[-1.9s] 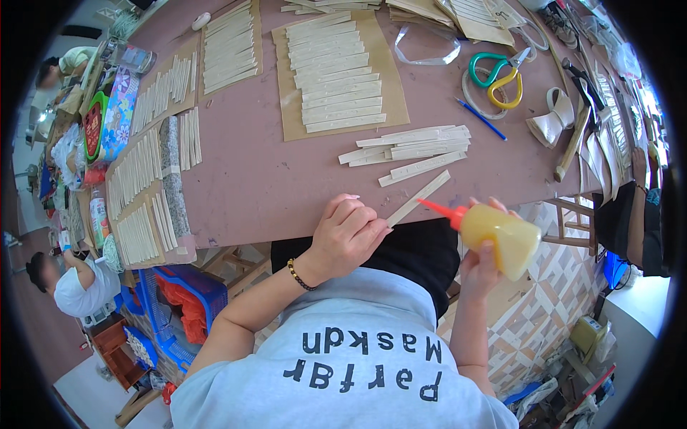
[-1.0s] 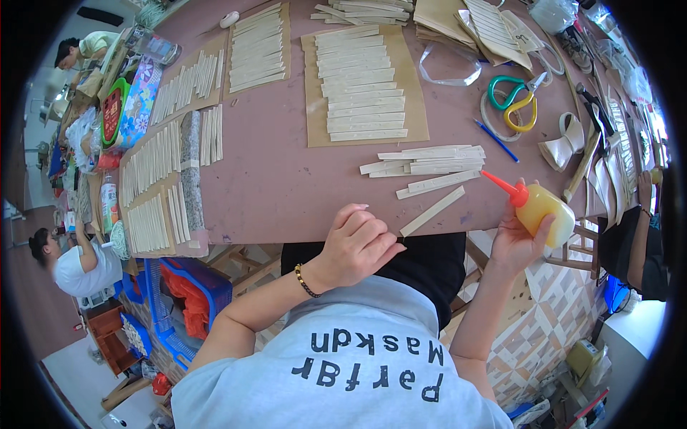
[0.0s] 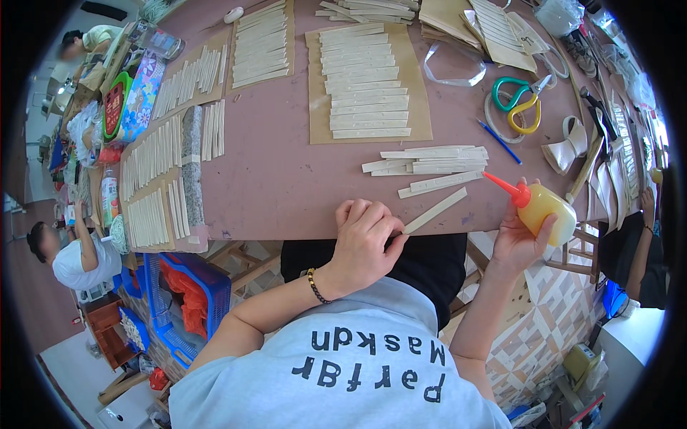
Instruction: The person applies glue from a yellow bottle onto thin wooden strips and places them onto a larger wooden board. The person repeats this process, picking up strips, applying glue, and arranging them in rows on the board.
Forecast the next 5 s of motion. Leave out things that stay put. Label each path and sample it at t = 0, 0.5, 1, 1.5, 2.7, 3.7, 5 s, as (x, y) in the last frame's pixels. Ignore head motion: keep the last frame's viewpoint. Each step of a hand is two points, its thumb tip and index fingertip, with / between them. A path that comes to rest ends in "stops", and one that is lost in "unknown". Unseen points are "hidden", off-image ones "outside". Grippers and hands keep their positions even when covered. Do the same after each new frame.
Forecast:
yellow glue bottle with red nozzle: (543, 211) (543, 211) (543, 211) (543, 210) hidden (548, 208) (544, 232)
thin pale wooden strip: (435, 211) (434, 211) (435, 212) (437, 221) (225, 125) (225, 133) (230, 131)
left hand: (401, 237)/(399, 233) (393, 232)/(394, 229) (396, 242)/(400, 240) (395, 246)/(399, 249) (229, 156)/(228, 158) (231, 165)/(228, 161) (416, 204)/(420, 196)

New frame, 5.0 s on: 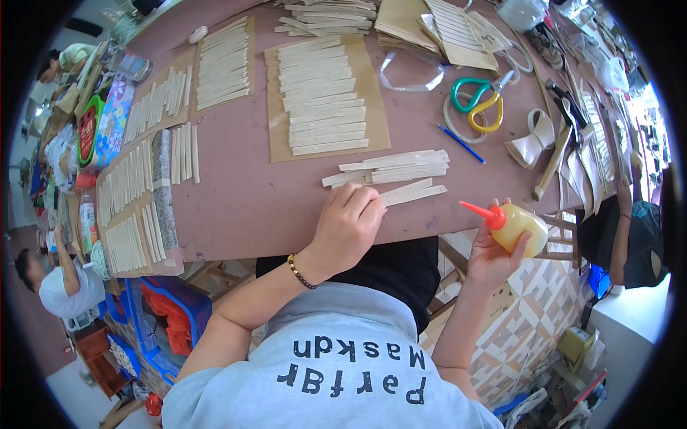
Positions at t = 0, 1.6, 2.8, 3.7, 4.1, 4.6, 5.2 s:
yellow glue bottle with red nozzle: (515, 227) (500, 256) (456, 277) (484, 265) (495, 257) (504, 251) (508, 195)
thin pale wooden strip: (410, 196) (408, 229) (410, 228) (411, 227) (409, 228) (410, 228) (217, 154)
left hand: (380, 212)/(382, 204) (358, 266)/(358, 263) (369, 253)/(373, 251) (370, 255)/(377, 253) (369, 255)/(376, 252) (370, 257)/(377, 252) (217, 191)/(213, 194)
right hand: (531, 235)/(518, 208) (490, 259)/(515, 234) (440, 291)/(473, 247) (471, 271)/(500, 242) (482, 261)/(510, 237) (500, 253)/(515, 229) (519, 201)/(504, 176)

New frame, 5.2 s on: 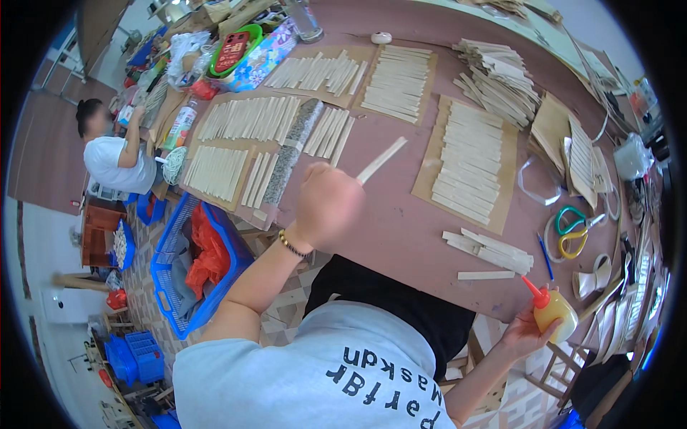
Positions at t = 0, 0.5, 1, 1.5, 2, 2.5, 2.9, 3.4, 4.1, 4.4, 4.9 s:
yellow glue bottle with red nozzle: (553, 313) (554, 311) (555, 316) (553, 319) (553, 319) (553, 318) (551, 320) (565, 324) (560, 317) stops
thin pale wooden strip: (381, 160) (352, 141) (354, 142) (348, 141) (347, 141) (347, 140) (350, 143) (356, 142) (349, 145) (349, 146) (347, 141)
left hand: (356, 187)/(357, 189) (340, 168)/(338, 172) (339, 174)/(340, 170) (334, 175)/(331, 168) (333, 169)/(326, 167) (333, 168)/(329, 165) (333, 169)/(328, 168) (340, 168)/(336, 167) (333, 168)/(329, 168) (334, 171)/(330, 170) (330, 161)/(325, 162)
right hand: (559, 322)/(557, 297) (561, 319)/(559, 294) (561, 323)/(559, 298) (561, 328)/(559, 302) (561, 327)/(559, 302) (561, 327)/(559, 302) (561, 329)/(558, 299) (565, 323)/(566, 296) (367, 206)/(361, 186) (357, 196)/(347, 175) (353, 194)/(347, 176)

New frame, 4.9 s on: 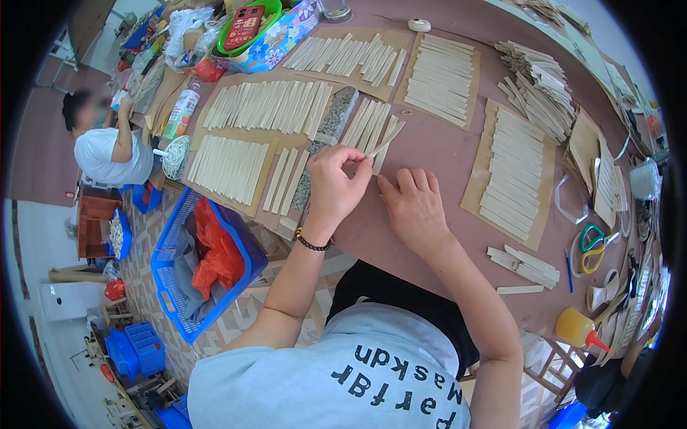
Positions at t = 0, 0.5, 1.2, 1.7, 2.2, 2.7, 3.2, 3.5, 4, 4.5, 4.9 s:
yellow glue bottle with red nozzle: (576, 328) (576, 328) (576, 328) (576, 328) (576, 328) (576, 328) (576, 328) (574, 326) (564, 315) (569, 348) (562, 350)
thin pale wooden strip: (521, 290) (521, 290) (521, 290) (521, 290) (521, 290) (521, 290) (521, 290) (527, 292) (529, 294) (524, 308) (524, 306)
left hand: (367, 162)/(361, 162) (379, 175)/(375, 174) (381, 178)/(370, 170) (372, 178)/(363, 169) (370, 168)/(361, 159) (363, 168)/(356, 164) (447, 254)/(434, 254) (484, 294)/(492, 290) (484, 297)/(496, 296) (475, 316)/(492, 306) (476, 316)/(492, 310)
right hand: (392, 200)/(385, 179) (394, 209)/(392, 191) (407, 206)/(410, 182) (406, 169)/(409, 148) (401, 164)/(403, 143) (402, 168)/(405, 146) (540, 332)/(534, 304) (566, 353)/(572, 308) (565, 330)/(570, 302) (569, 350)/(581, 334) (562, 350)/(576, 337)

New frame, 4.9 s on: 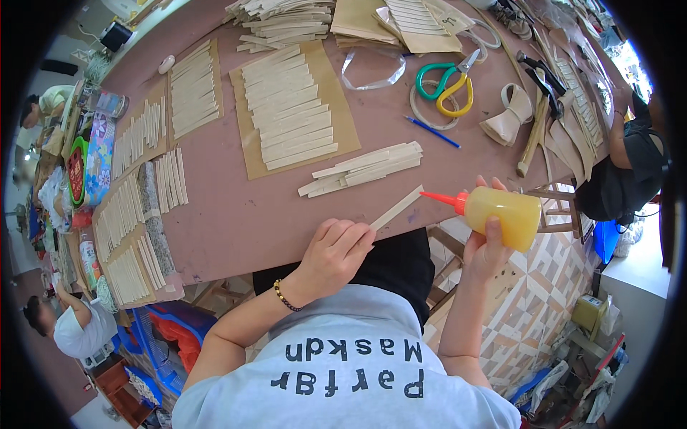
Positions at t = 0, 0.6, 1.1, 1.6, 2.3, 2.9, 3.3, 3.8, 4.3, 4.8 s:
yellow glue bottle with red nozzle: (498, 214) (491, 217) (481, 223) (452, 242) (461, 241) (481, 220) (472, 227) (500, 189) (487, 173) (487, 173)
thin pale wooden strip: (396, 209) (396, 210) (394, 212) (394, 213) (394, 213) (394, 212) (393, 213) (356, 239) (195, 169) (186, 170)
left hand: (365, 250)/(372, 235) (364, 250)/(370, 235) (363, 251)/(367, 240) (364, 249)/(361, 242) (367, 249)/(367, 239) (369, 250)/(369, 245) (371, 253)/(371, 248) (335, 259)/(333, 257) (202, 197)/(196, 199) (197, 199)/(192, 200)
right hand: (494, 216)/(511, 187) (485, 216)/(505, 189) (474, 225)/(495, 195) (441, 251)/(468, 208) (452, 247)/(479, 208) (468, 222)/(495, 192) (461, 230)/(486, 196) (514, 192)/(494, 167) (504, 176)/(482, 150) (502, 177)/(479, 150)

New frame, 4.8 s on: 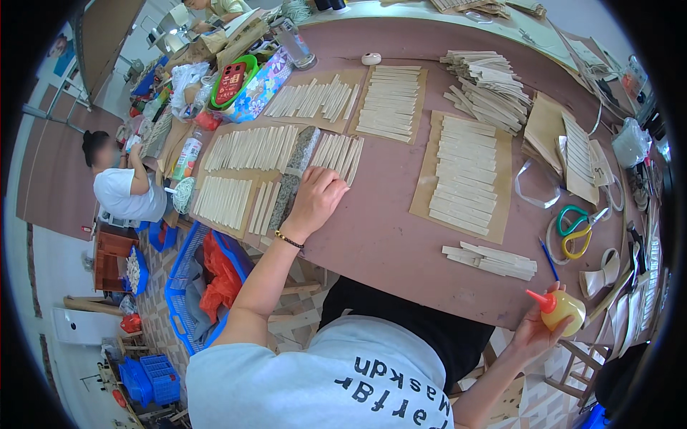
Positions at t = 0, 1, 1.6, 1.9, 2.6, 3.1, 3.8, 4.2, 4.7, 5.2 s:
yellow glue bottle with red nozzle: (561, 311) (561, 312) (562, 332) (557, 344) (552, 341) (545, 341) (516, 348) (526, 349) (538, 346) (549, 338)
thin pale wooden strip: hidden hidden (496, 269) (493, 301) stops
left hand: (345, 190)/(342, 188) (351, 205)/(341, 208) (462, 262)/(468, 256) (453, 311)/(463, 307) (453, 316)/(462, 309) (448, 316)/(457, 310) (454, 314)/(456, 309) (454, 315)/(458, 308) (453, 320)/(457, 314) (453, 320)/(457, 316)
right hand: (570, 320)/(566, 290) (570, 323)/(564, 292) (571, 343)/(569, 313) (565, 348)/(568, 328) (551, 338)/(568, 328) (544, 340)/(562, 326) (505, 349)/(539, 330) (517, 347)/(548, 332) (530, 344)/(558, 331) (547, 336)/(566, 323)

